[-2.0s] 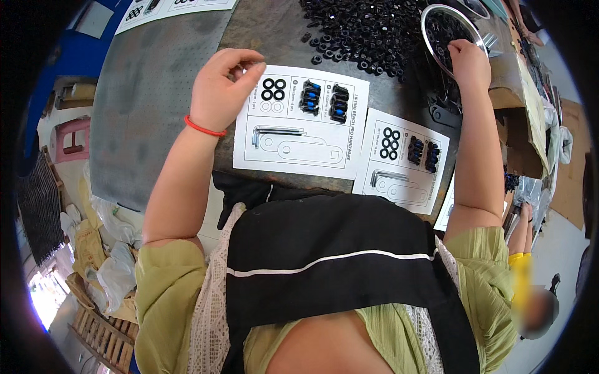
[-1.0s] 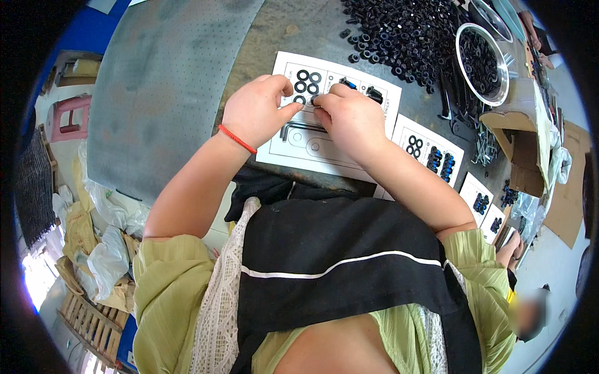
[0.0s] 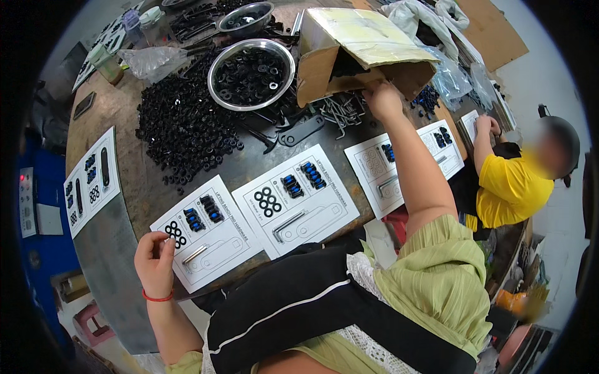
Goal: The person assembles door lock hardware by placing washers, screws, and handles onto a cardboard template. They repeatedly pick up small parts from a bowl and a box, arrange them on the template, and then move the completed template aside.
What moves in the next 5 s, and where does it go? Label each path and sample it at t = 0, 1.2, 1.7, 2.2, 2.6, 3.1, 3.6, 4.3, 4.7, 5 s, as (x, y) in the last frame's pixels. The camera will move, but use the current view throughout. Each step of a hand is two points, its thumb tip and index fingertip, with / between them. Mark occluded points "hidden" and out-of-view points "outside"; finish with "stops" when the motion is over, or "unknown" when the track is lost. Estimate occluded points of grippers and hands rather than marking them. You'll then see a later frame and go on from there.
pair of black flat handles: hidden (303, 146) (241, 221) (219, 246) (207, 270) (221, 272) (211, 256) stops
left hand: (171, 242)/(166, 239) (295, 197)/(284, 165) (225, 226)/(239, 215) (208, 245)/(207, 230) (194, 259)/(200, 241) (220, 270)/(209, 250) (206, 269)/(195, 268) (199, 276)/(189, 274) (214, 258)/(208, 254) (277, 176)/(271, 168)
right hand: (364, 93)/(368, 90) (335, 152)/(319, 146) (277, 206)/(262, 199) (251, 238)/(239, 236) (245, 268)/(225, 260) (244, 270)/(225, 257) (234, 251)/(221, 241) (354, 86)/(357, 80) (346, 76)/(351, 64) (323, 115)/(319, 106)

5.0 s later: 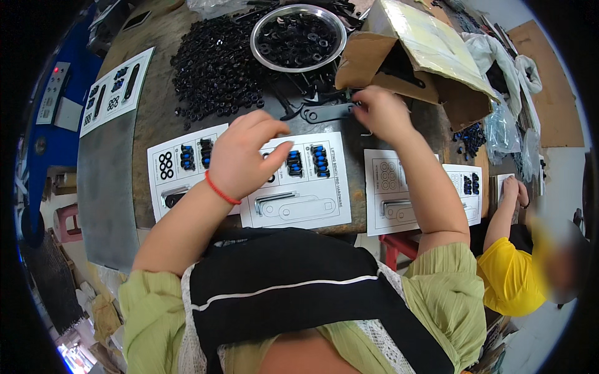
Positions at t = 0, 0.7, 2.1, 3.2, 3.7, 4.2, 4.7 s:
white cardboard hardware template: (192, 173) (192, 173) (184, 177) (113, 191) (95, 176) (96, 173) (93, 165)
pair of black flat handles: (328, 113) (307, 199) hidden hidden hidden hidden hidden
left hand: (280, 145)/(278, 135) (258, 204)/(255, 192) (146, 203)/(155, 188) (110, 231)/(111, 219) (97, 217)/(97, 204) (116, 217)/(97, 208) (113, 201)/(94, 197)
right hand: (361, 107)/(361, 96) (327, 205)/(325, 185) (217, 171)/(221, 142) (118, 164)/(118, 148) (93, 157)/(95, 144) (120, 167)/(113, 147) (115, 156)/(110, 136)

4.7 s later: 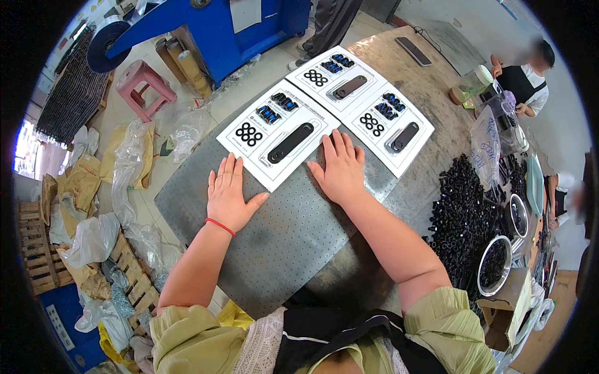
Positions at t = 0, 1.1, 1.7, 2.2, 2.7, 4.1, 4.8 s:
white cardboard hardware template: (423, 332) (423, 332) (418, 334) (412, 324) (355, 235) (345, 201) (341, 201)
black screw with blue thread: hidden hidden hidden hidden hidden (341, 140) (339, 124)
left hand: (261, 195)/(237, 159) (241, 168)/(226, 148) (409, 334)/(415, 312) (376, 320)/(385, 295) (292, 263)/(304, 232) (303, 245)/(287, 212) (306, 245)/(291, 214)
right hand: (312, 163)/(328, 137) (445, 239)/(456, 214) (424, 346)/(434, 339) (429, 330)/(438, 319) (398, 219)/(403, 202) (391, 199)/(390, 191) (342, 128)/(337, 122)

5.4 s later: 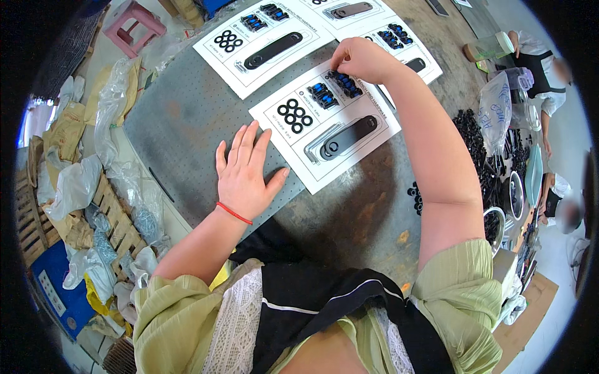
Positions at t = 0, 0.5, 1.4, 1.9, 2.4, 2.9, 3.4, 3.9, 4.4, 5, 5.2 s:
white cardboard hardware template: (325, 123) (325, 123) (332, 105) (325, 104) stops
white cardboard hardware template: (417, 330) (417, 330) (417, 330) (417, 330) (414, 327) (410, 320) (396, 297) (376, 266) (369, 243) (375, 253) (375, 253)
white cardboard hardware template: (425, 350) (425, 350) (425, 350) (425, 350) (418, 339) (419, 342) (410, 331) (404, 322) (404, 315) stops
black screw with blue thread: hidden hidden hidden hidden hidden hidden hidden (432, 319) (432, 319) (437, 298) (428, 308)
left hand: (281, 171)/(265, 132) (284, 178)/(267, 131) (279, 154)/(263, 110) (397, 261)/(434, 244) (388, 329)/(424, 314) (382, 323)/(420, 307) (358, 299)/(409, 284) (327, 265)/(389, 247) (314, 242)/(384, 222) (354, 269)/(385, 245) (361, 271)/(394, 248)
right hand: (340, 68)/(335, 66) (358, 180)/(385, 154) (342, 162)/(374, 129) (422, 291)/(436, 281) (398, 345)/(397, 343) (396, 341)/(395, 340) (383, 329)/(382, 326) (375, 318)/(371, 315) (371, 314)/(361, 315) (434, 296)/(436, 294) (424, 306)/(427, 302)

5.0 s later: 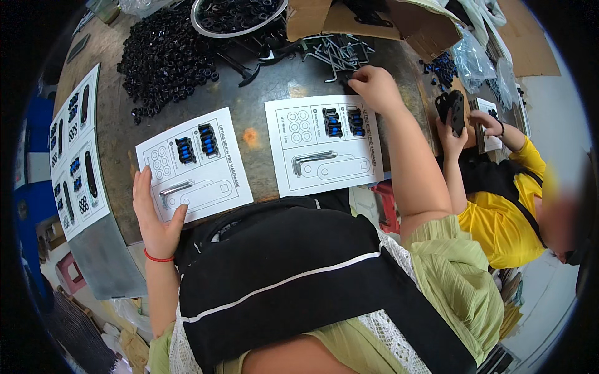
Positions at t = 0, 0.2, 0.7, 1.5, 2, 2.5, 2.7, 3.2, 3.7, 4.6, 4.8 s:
pair of black flat handles: hidden hidden hidden hidden (313, 105) (286, 128) (288, 131) (296, 133) (337, 151) (330, 163) (331, 163)
black screw with blue thread: (348, 82) (355, 102) (354, 109) (354, 109) hidden hidden hidden hidden hidden hidden hidden
left hand: (181, 203)/(148, 172) (181, 198)/(148, 164) (183, 187)/(158, 148) (187, 177)/(174, 139) (280, 117)/(286, 101) (276, 158)/(276, 137) (277, 156)/(275, 137) (281, 151)/(287, 146) (314, 173)/(315, 156) (274, 175)/(272, 161) (264, 175)/(261, 163)
right hand: (349, 85)/(354, 81) (360, 105)/(358, 99) (364, 83)/(361, 79) (382, 25)/(386, 22) (355, 95)/(344, 88) (304, 131)/(302, 114) (295, 137)/(290, 130) (292, 144)/(291, 121) (334, 166)/(337, 135) (348, 162)/(351, 146) (377, 69)/(374, 60)

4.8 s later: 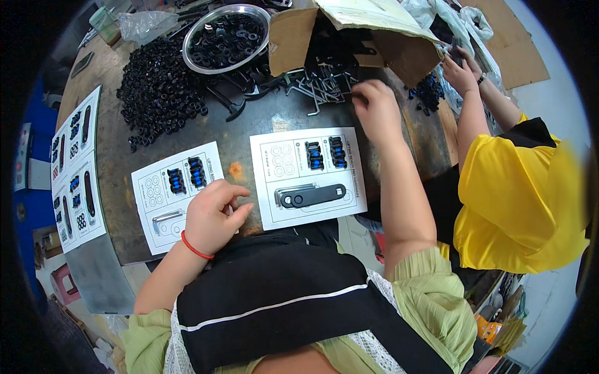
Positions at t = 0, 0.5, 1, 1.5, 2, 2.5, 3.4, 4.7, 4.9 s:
pair of black flat handles: hidden hidden (342, 49) (298, 106) (171, 201) (151, 215) (198, 228) (186, 222) (181, 225)
left hand: (248, 208)/(244, 197) (236, 199)/(234, 189) (241, 191)/(239, 181) (230, 167)/(219, 138) (159, 196)/(179, 174) (148, 218)/(144, 190) (178, 242)/(171, 235) (157, 233)/(148, 229) (154, 235)/(145, 230)
right hand: (359, 99)/(355, 90) (343, 74)/(337, 66) (355, 43)/(360, 39) (330, 89)/(325, 84) (200, 218)/(201, 201) (178, 235)/(170, 209) (216, 232)/(229, 229) (206, 225)/(200, 211) (194, 207)/(191, 192)

